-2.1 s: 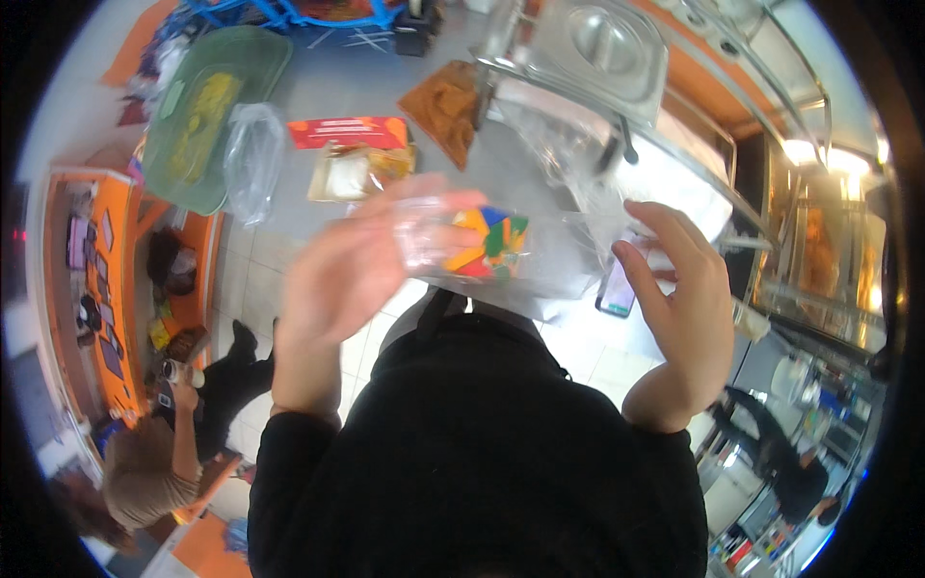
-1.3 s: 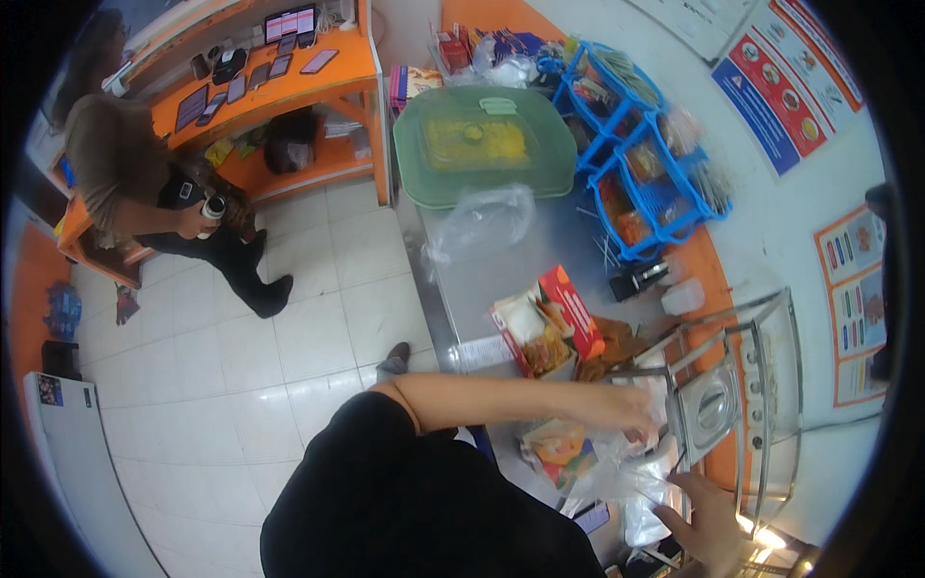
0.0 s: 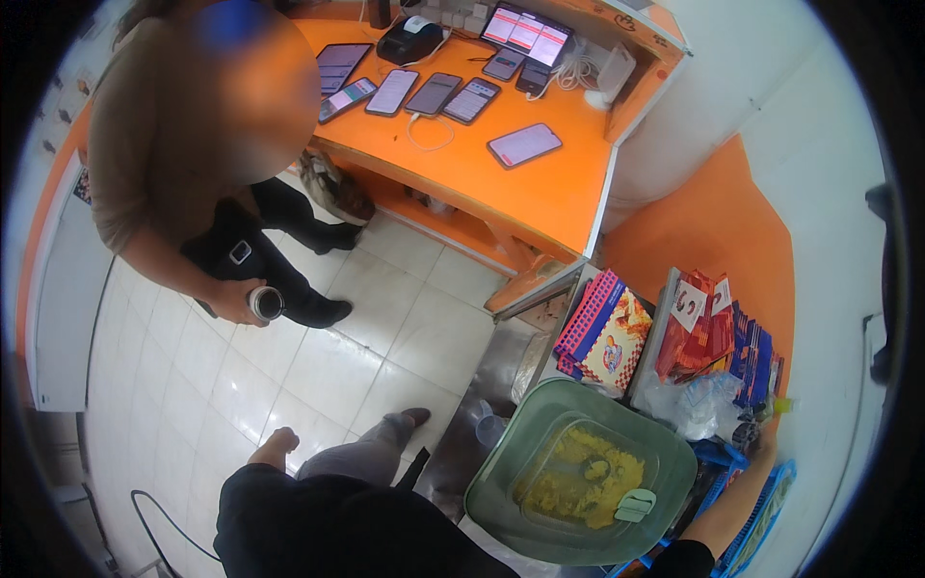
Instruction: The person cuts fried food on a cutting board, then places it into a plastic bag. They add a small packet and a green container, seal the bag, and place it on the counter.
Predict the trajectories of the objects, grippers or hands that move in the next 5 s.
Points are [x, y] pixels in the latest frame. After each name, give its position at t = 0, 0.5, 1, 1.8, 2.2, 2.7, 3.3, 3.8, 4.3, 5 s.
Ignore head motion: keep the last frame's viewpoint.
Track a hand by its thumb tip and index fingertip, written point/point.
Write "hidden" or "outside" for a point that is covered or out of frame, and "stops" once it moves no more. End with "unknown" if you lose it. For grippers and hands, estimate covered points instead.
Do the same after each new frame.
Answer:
left hand: [291, 446]/[288, 450] [293, 457]/[289, 453] [297, 459]/[296, 453] [304, 456]/[304, 450] [298, 457]/[296, 452] [303, 458]/[300, 453] [403, 486]/[401, 484] outside outside outside

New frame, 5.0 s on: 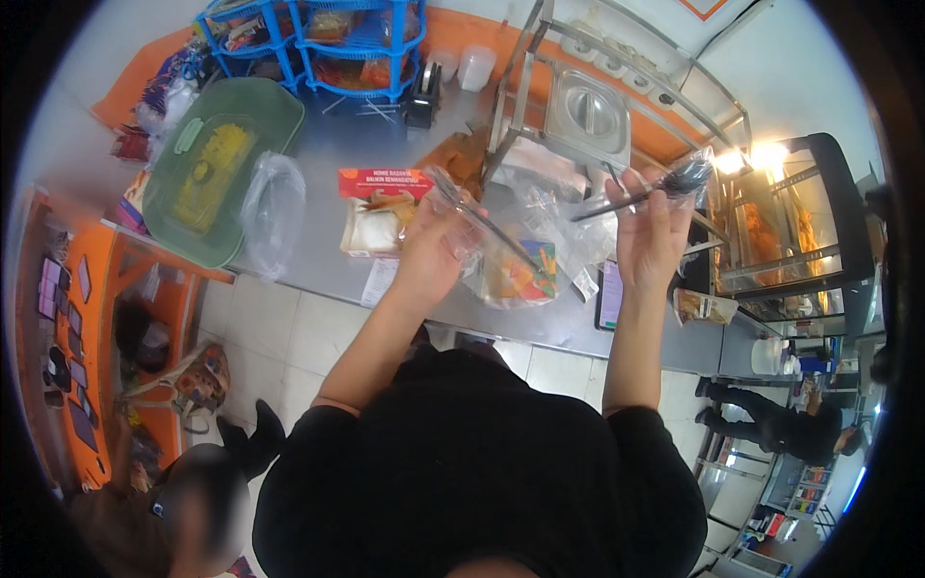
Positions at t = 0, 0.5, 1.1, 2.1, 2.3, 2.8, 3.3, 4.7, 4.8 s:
colorful food box: [520, 270] [520, 270] [520, 270] [520, 270] [520, 270] [532, 278] [522, 276] [477, 283] [476, 282]
clear plastic bag: [506, 263] [471, 244] [371, 268] [597, 233] [584, 239] [589, 255] [571, 252] [483, 260] [464, 260]
wrapped black plastic spoon: [484, 221] [529, 260] hidden [531, 263] hidden hidden hidden hidden hidden
wrapped black plastic spoon: [650, 192] [543, 225] [183, 49] hidden hidden hidden hidden hidden hidden
left hand: [455, 209]/[451, 190] [515, 229]/[494, 219] [484, 277]/[496, 277] [516, 271]/[504, 231] [519, 263]/[513, 252] [523, 278]/[517, 263] [512, 231]/[512, 219] [488, 276]/[486, 252] [496, 287]/[498, 271]
right hand: [640, 203]/[637, 187] [552, 252]/[546, 209] [181, 52]/[184, 22] [551, 296]/[575, 239] [533, 260]/[535, 241] [488, 296]/[486, 276] [560, 300]/[571, 249] [468, 97]/[463, 119] [366, 93]/[367, 100]

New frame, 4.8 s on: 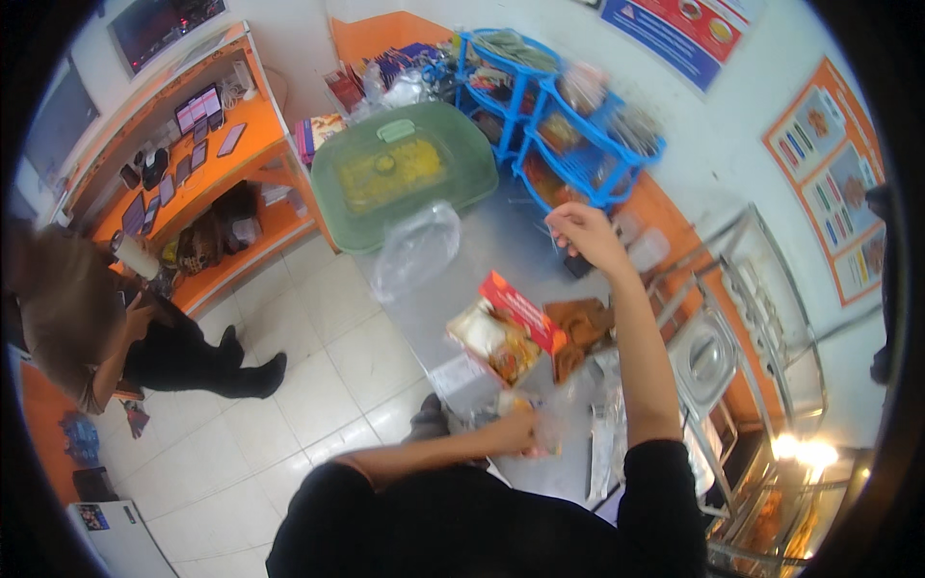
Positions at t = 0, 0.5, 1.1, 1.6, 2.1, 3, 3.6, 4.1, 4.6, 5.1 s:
clear plastic bag: [538, 419] [533, 428] [527, 439] [528, 443] [531, 409] [517, 423] [519, 425] [538, 424] [522, 427] [522, 427]
thin white tie: hidden [526, 208] [565, 381] [556, 398] [550, 405] [538, 419] [539, 415] hidden hidden hidden
long printed paper receipt: [601, 451] [601, 451] [601, 451] [601, 451] [601, 451] [601, 451] [601, 451] [601, 451] [580, 451] [571, 486]
left hand: [537, 441]/[549, 430] [572, 403]/[579, 390] [547, 435]/[556, 420] [540, 427]/[545, 417] [534, 407]/[530, 402] [523, 416]/[523, 395] [525, 423]/[526, 405] [522, 429]/[528, 414] [521, 494]/[511, 495] [573, 472]/[583, 464]
right hand: [559, 225]/[556, 230] [531, 213]/[525, 206] [588, 378]/[587, 374] [556, 398]/[554, 399] [550, 406]/[553, 398] [539, 421]/[540, 420] [539, 418]/[539, 414] [534, 427]/[544, 413] [584, 451]/[593, 442] [552, 516]/[552, 509]

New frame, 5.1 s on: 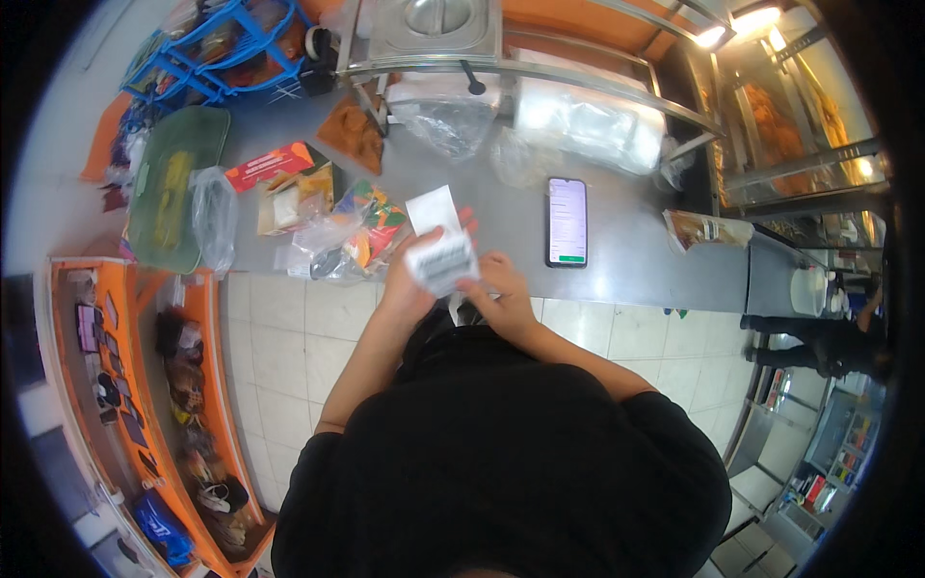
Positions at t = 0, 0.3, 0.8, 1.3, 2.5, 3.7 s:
long printed paper receipt: [439, 243] [440, 248] [381, 246] [208, 282] [218, 144] [166, 149]
left hand: [436, 229]/[454, 212] [409, 228]/[443, 211] [377, 225]/[373, 197] [214, 262]/[199, 241] [217, 124]/[233, 110] [167, 137]/[175, 116]
right hand: [459, 288]/[455, 281] [458, 263]/[455, 263] [424, 261]/[423, 257] [338, 237]/[328, 225] [216, 106]/[225, 100] [271, 109]/[272, 99]

